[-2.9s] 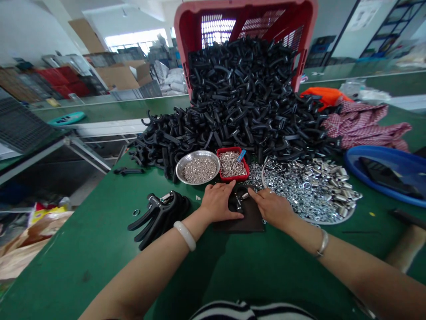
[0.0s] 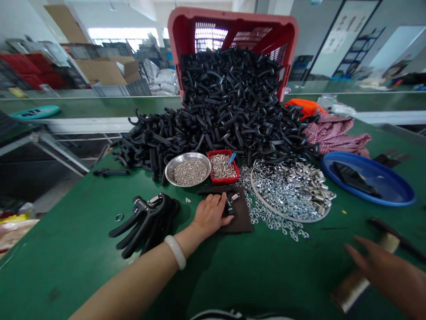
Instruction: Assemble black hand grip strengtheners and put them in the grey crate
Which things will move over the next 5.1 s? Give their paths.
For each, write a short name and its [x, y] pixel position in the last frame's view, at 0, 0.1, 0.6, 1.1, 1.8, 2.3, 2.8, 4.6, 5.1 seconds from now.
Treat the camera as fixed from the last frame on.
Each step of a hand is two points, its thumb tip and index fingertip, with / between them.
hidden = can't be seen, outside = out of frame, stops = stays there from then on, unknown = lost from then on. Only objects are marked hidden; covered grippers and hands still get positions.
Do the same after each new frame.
blue-handled pick tool: [232, 159] [232, 159] [232, 159] [232, 157] [232, 153] [245, 171] [247, 183] [229, 158] [229, 158]
left hand: [232, 216]/[226, 194] [231, 215]/[226, 194] [224, 180]/[220, 197] [230, 213]/[220, 183] [229, 212]/[222, 182] [229, 212]/[222, 183] [229, 212]/[222, 183] [192, 172]/[191, 173] [189, 171]/[189, 172]

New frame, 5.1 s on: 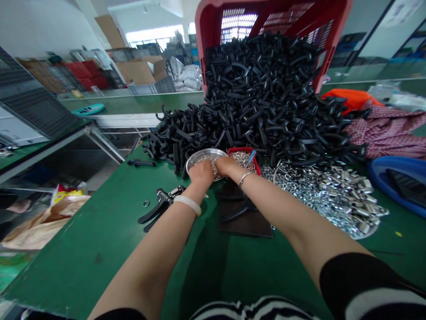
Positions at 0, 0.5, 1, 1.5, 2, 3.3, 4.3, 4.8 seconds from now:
small metal rivet: hidden [218, 165] [250, 177] [259, 191] [257, 193] [258, 192] [259, 188] [260, 186]
left hand: [210, 167]/[210, 168] [217, 173]/[217, 173] [238, 186]/[238, 186] [242, 191]/[243, 191] [242, 191]/[242, 191] [241, 190]/[241, 190] [241, 190]/[241, 190] [245, 189]/[245, 190]
right hand: [215, 170]/[216, 169] [221, 165]/[221, 166] [248, 175]/[247, 175] [261, 192]/[258, 189] [261, 195]/[257, 194] [262, 193]/[258, 191] [263, 197]/[256, 195] [262, 189]/[259, 187]

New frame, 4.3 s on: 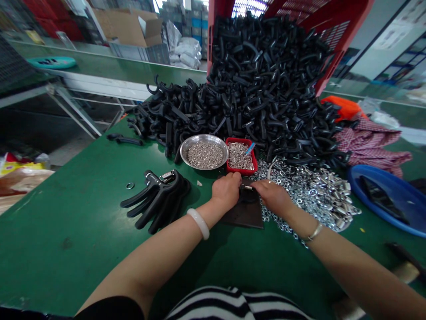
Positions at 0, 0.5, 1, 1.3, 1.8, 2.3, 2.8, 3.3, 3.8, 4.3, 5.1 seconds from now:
black hand grip strengthener: [246, 194] [245, 195] [245, 195] [245, 195] [236, 194] [234, 192] [243, 193] [247, 194] [251, 194] stops
small metal rivet: [257, 181] [258, 179] [244, 173] [244, 171] [235, 175] [233, 179] hidden hidden hidden hidden hidden
left hand: [238, 181]/[237, 181] [243, 181]/[243, 181] [247, 171]/[241, 175] [243, 170]/[239, 173] [234, 176]/[235, 175] [231, 181]/[233, 181] [241, 186]/[242, 187] [240, 186]/[242, 186] [242, 188]/[241, 189] stops
right hand: [259, 190]/[252, 188] [260, 182]/[256, 180] [247, 176]/[245, 175] [247, 173]/[246, 174] [246, 191]/[243, 190] [245, 191]/[243, 191] [252, 206]/[243, 192] [254, 208]/[244, 193] stops

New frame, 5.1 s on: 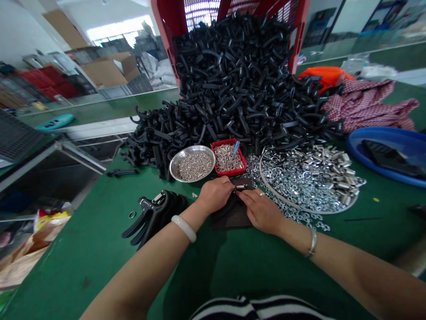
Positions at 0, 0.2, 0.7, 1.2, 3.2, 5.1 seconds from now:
black hand grip strengthener: [236, 195] [236, 194] [234, 195] [239, 195] [236, 195] [136, 215]
wooden-handled hammer: [414, 258] [414, 258] [414, 258] outside [271, 203] hidden
left hand: [233, 189]/[231, 189] [232, 192]/[232, 191] [227, 193]/[234, 184] [232, 209]/[236, 193] [228, 207]/[234, 192] [133, 209]/[136, 217]
right hand: [249, 207]/[237, 193] [249, 207]/[237, 193] [303, 209]/[301, 192] outside [303, 224]/[286, 200] [172, 244]/[179, 218]

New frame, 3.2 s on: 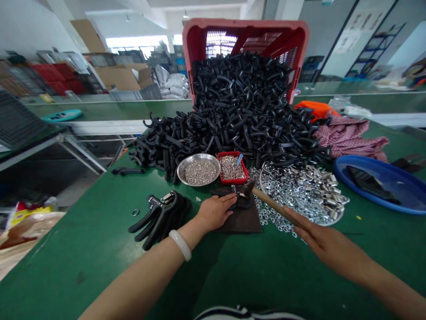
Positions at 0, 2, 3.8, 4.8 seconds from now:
black hand grip strengthener: [240, 200] [147, 208] hidden hidden
stack of black hand grip strengtheners: [160, 216] [160, 216] [142, 236] hidden
left hand: [231, 210]/[237, 197] [146, 202]/[144, 211] [139, 278]/[134, 238] unknown
right hand: [299, 228]/[285, 206] [187, 235]/[188, 215] [140, 255]/[142, 221] outside

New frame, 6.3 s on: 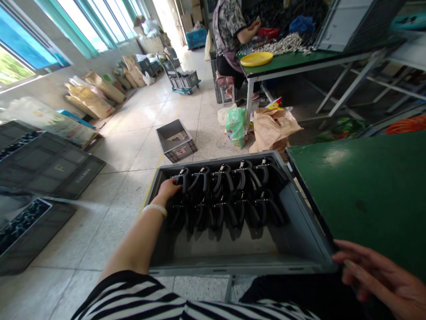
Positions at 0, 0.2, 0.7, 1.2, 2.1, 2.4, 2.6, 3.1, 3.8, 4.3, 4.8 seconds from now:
left hand: [180, 187]/[177, 187] [181, 184]/[176, 186] [187, 175]/[185, 173] [170, 198]/[163, 190] [173, 201]/[169, 194] [174, 200]/[170, 196] [171, 200]/[169, 196] [184, 205]/[177, 204] [190, 200]/[185, 200] [175, 200]/[168, 199] [179, 195]/[174, 191]

